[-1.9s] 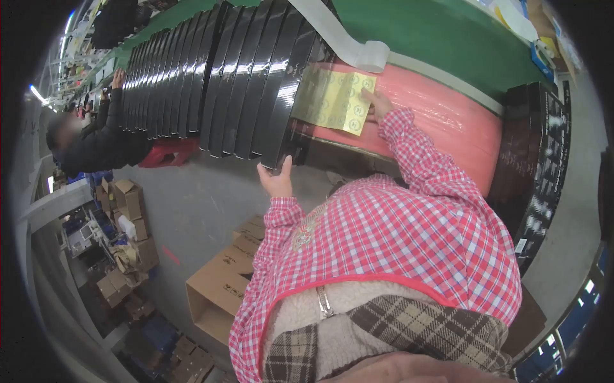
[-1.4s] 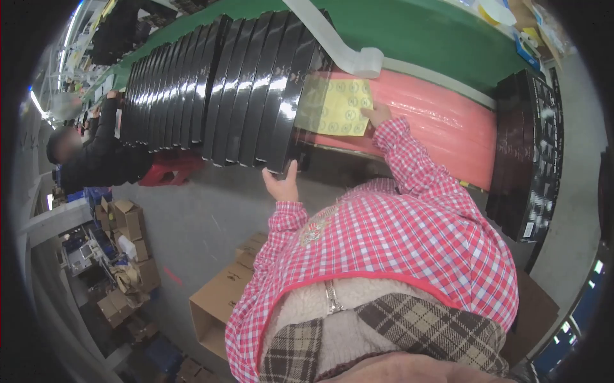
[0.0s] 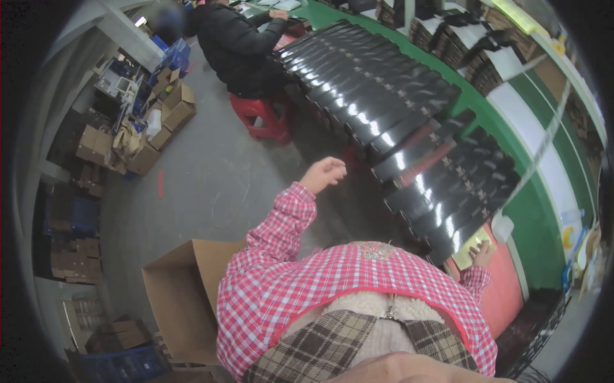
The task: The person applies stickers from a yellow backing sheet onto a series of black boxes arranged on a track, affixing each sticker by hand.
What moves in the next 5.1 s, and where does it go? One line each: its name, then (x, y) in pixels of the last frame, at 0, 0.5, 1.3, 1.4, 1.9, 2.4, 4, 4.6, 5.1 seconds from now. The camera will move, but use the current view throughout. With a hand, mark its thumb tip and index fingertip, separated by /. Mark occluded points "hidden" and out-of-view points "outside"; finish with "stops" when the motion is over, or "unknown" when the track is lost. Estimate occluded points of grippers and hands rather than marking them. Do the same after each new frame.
yellow sticker sheet: (472, 248) (484, 233) stops
batch of glossy black boxes: (439, 177) (444, 153) (438, 156) (436, 157) (438, 152) (436, 155) (450, 166) stops
batch of glossy black boxes: (350, 81) (350, 81) (350, 81) (350, 81) (350, 81) (350, 81) (350, 81) (325, 56) (333, 59)
slim glossy black box: (472, 218) (485, 200) (481, 216) (477, 213) (480, 208) (477, 210) (483, 216) stops
left hand: (347, 175)/(348, 171) (321, 69)/(324, 72) (394, 104)/(391, 92) (395, 106)/(392, 94) (405, 107)/(392, 87) (393, 85)/(376, 93) (340, 69)/(352, 71) (265, 37)/(271, 41) (291, 16)/(289, 21)
right hand: (487, 238)/(485, 240) (474, 214)/(478, 228) (473, 214)/(477, 229) (478, 217)/(475, 225) (487, 220)/(481, 236) (485, 224)/(481, 232) (508, 244)/(503, 246) (356, 75)/(359, 75) (354, 82)/(357, 90)

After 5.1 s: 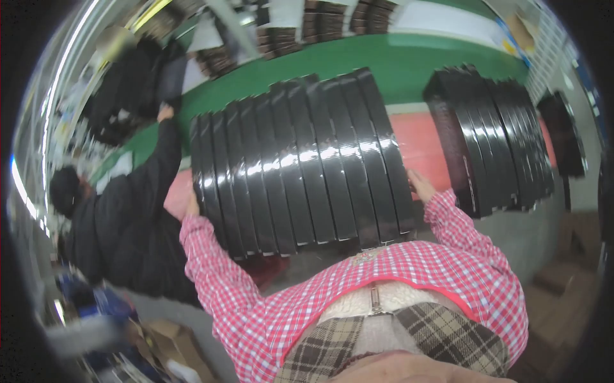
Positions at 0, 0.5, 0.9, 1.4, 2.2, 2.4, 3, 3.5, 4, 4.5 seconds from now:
yellow sticker sheet: (538, 153) (538, 153) (538, 153) (538, 153) (538, 153) (538, 153) (538, 153) (538, 153) (538, 153) (528, 146)
batch of glossy black boxes: (297, 163) (314, 166) (350, 154) (365, 154) (403, 137) stops
left hand: (201, 176)/(203, 186) (211, 185)/(194, 193) (265, 177)/(250, 181) (272, 176)/(256, 182) (553, 181)/(549, 155) (560, 180)/(556, 161) (558, 163)/(552, 150) (549, 172)/(548, 157) (552, 168)/(546, 148) (545, 163)/(543, 141)
right hand: (412, 170)/(406, 170) (425, 170)/(416, 186) (457, 191)/(466, 175) (463, 189)/(477, 167) (545, 277)/(549, 268) (554, 258)/(556, 250) (558, 200)/(555, 195) (536, 163)/(531, 163) (524, 148)/(521, 154) (521, 155)/(518, 157)

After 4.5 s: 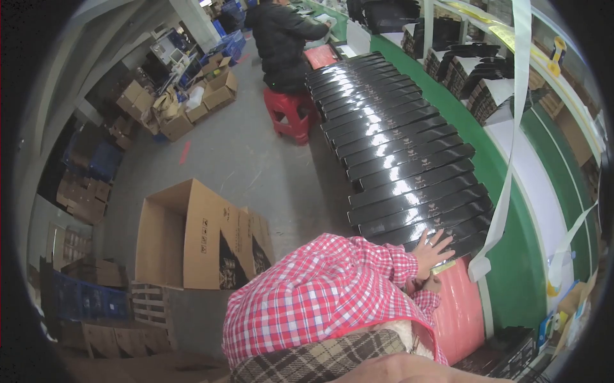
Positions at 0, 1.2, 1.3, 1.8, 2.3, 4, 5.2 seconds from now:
yellow sticker sheet: (443, 267) (448, 273) (449, 274) (452, 273) (451, 277) (467, 277) (464, 311)
slim glossy black box: (441, 251) (441, 251) (441, 251) (441, 251) (441, 251) (442, 236) (427, 240)
left hand: (428, 275)/(452, 252) (432, 270)/(454, 254) (432, 271)/(453, 254) (432, 269)/(453, 254) (365, 261)/(362, 254) (392, 262)/(398, 272) (372, 254)/(382, 267)
right hand: (430, 274)/(428, 275) (435, 271)/(438, 273) (437, 270)/(434, 273) (440, 267)/(437, 271) (442, 268)/(440, 274) (448, 265)/(443, 269) (463, 318)/(466, 316)

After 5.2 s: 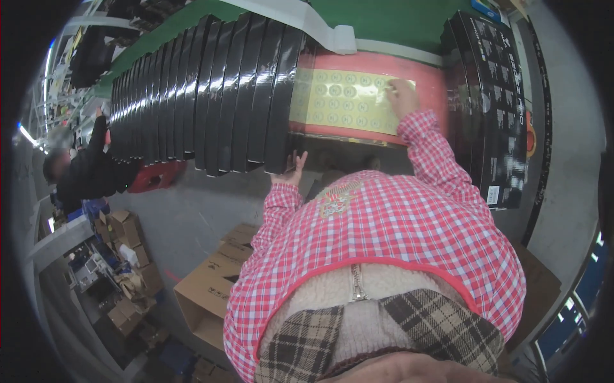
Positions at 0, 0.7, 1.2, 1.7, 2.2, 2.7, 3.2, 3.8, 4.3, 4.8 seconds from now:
yellow sticker sheet: (353, 101) (342, 97) (326, 88) stops
round clear sticker: hidden hidden (322, 87) (322, 87) (322, 87) (322, 87) (322, 85) (333, 73) (298, 78) (295, 80)
left hand: (269, 166)/(290, 156) (270, 148)/(278, 147) (271, 86)/(278, 88) (278, 78)/(285, 81) (278, 80)/(283, 82) (274, 82)/(279, 83) (274, 81)/(279, 82) (275, 83)/(276, 81) (289, 92)/(284, 80) (289, 92)/(284, 79)
right hand: (394, 89)/(395, 83) (325, 93)/(327, 88) (324, 95)/(322, 90) (322, 97)/(322, 89) (322, 96)/(321, 87) (323, 92)/(321, 90) (322, 89)/(320, 89) (331, 77)/(332, 69) (300, 75)/(304, 63) (296, 73)/(297, 59)

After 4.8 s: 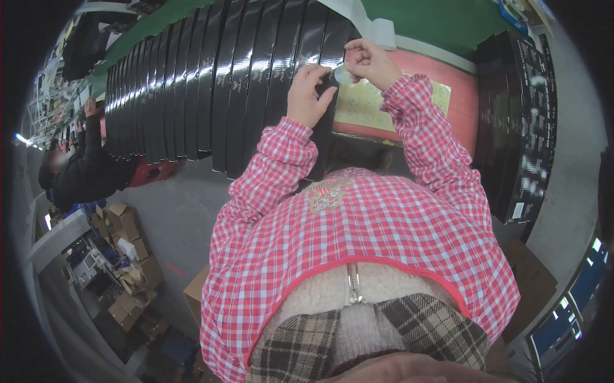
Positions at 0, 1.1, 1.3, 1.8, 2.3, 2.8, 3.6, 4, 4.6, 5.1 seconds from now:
yellow sticker sheet: (378, 105) (378, 105) (378, 105) (378, 105) (378, 105) (378, 105) (397, 101) (392, 95) stops
left hand: (336, 88)/(330, 73) (334, 85)/(335, 72) (335, 85)/(337, 70) (336, 87)/(334, 69) (337, 88)/(333, 74) (350, 90)/(345, 71) (352, 105)/(342, 75) (352, 125)/(334, 95) (403, 128)/(398, 105) (418, 113)/(412, 96)
right hand: (345, 68)/(346, 51) (342, 68)/(340, 50) (343, 66)/(341, 50) (355, 54)/(358, 47) (346, 69)/(351, 77) (356, 76)/(356, 77) (437, 119)/(435, 117) (435, 107)/(435, 97) stops

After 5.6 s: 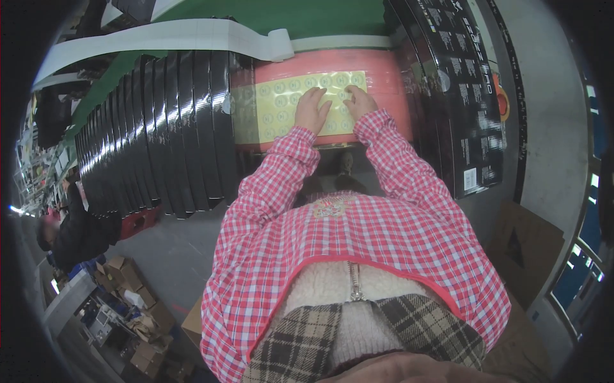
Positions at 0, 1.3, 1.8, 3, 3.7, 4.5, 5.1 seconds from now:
slim glossy black box: (221, 117) (221, 117) (221, 117) (229, 117) (269, 111) (267, 137) (267, 137)
round clear sticker: (227, 105) (227, 105) (227, 105) (227, 105) (274, 108) hidden hidden
round clear sticker: (342, 96) (345, 90) (347, 93) (317, 91) (285, 91) (208, 102) (207, 104)
left hand: (329, 101)/(323, 90) (339, 90)/(343, 87) (339, 89)/(340, 92) (249, 138)/(225, 116) (287, 142)/(262, 115) (216, 115)/(198, 103) (217, 117)/(199, 104)
right hand: (347, 100)/(348, 92) (348, 102)/(347, 90) (351, 97)/(351, 94) (321, 93)/(320, 89) (297, 96)/(296, 92) (212, 92)/(216, 104) (209, 90)/(213, 103)

